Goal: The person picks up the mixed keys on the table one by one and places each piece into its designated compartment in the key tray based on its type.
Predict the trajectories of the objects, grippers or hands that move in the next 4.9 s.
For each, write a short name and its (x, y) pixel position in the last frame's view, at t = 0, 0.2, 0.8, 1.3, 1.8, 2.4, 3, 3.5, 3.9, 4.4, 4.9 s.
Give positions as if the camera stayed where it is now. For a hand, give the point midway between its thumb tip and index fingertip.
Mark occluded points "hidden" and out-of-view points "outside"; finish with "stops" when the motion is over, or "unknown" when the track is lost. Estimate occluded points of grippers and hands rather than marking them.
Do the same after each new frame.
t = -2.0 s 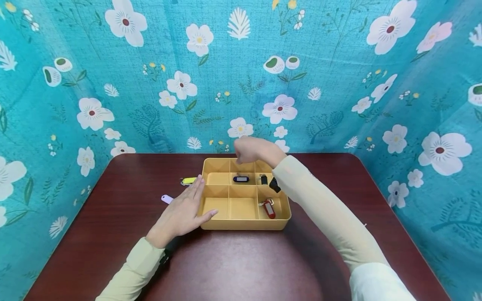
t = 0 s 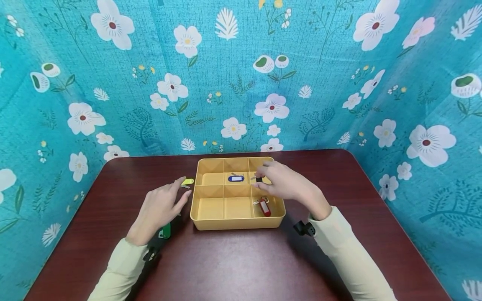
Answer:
left hand: (191, 186) (188, 189) (181, 200) (177, 207) (174, 211) (172, 218) (166, 228) (168, 232) stops
right hand: (259, 185) (261, 184) (265, 186) (269, 189) (271, 191) unknown

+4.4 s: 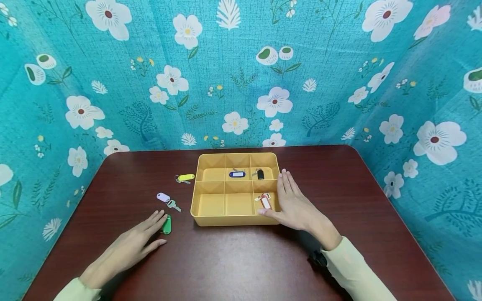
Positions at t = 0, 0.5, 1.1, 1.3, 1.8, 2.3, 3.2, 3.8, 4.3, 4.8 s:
key with green tag: (167, 224) (167, 224) (167, 224) (168, 227) (169, 227) (170, 226) (175, 223) (174, 225) (175, 220) (173, 216)
left hand: (170, 229) (171, 227) (172, 230) (172, 232) (172, 232) (172, 233) (172, 229) (172, 223) (172, 220) (175, 212)

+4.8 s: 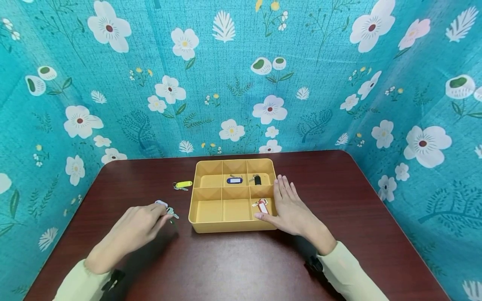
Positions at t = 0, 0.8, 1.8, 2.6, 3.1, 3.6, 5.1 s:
key with green tag: (171, 221) (177, 216) (189, 211) (202, 204) (212, 203) (222, 198) (238, 194)
left hand: (173, 218) (178, 215) (186, 208) (200, 201) (210, 199) (221, 195) (240, 190)

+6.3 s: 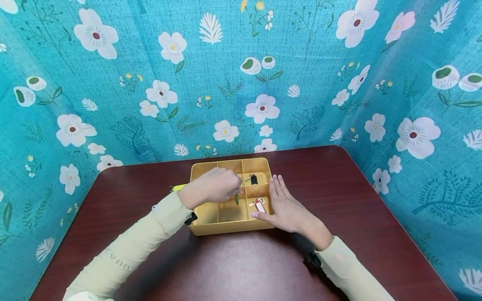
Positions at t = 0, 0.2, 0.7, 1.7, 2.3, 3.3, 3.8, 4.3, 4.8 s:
key with green tag: (236, 198) (238, 200) (239, 204) (243, 207) (243, 209) (235, 207) stops
left hand: (241, 194) (241, 195) (242, 199) (246, 202) (247, 202) (242, 200) (236, 193) (227, 187) (219, 188)

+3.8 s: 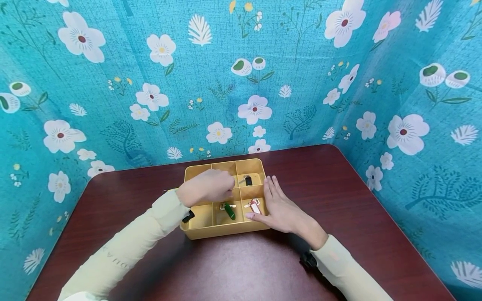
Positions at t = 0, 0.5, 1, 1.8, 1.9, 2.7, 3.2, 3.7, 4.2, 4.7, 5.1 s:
left hand: (230, 195) (220, 189) (212, 191) (194, 186) (193, 187) (178, 195) (169, 200) (163, 205) (159, 209) (163, 217) (164, 216)

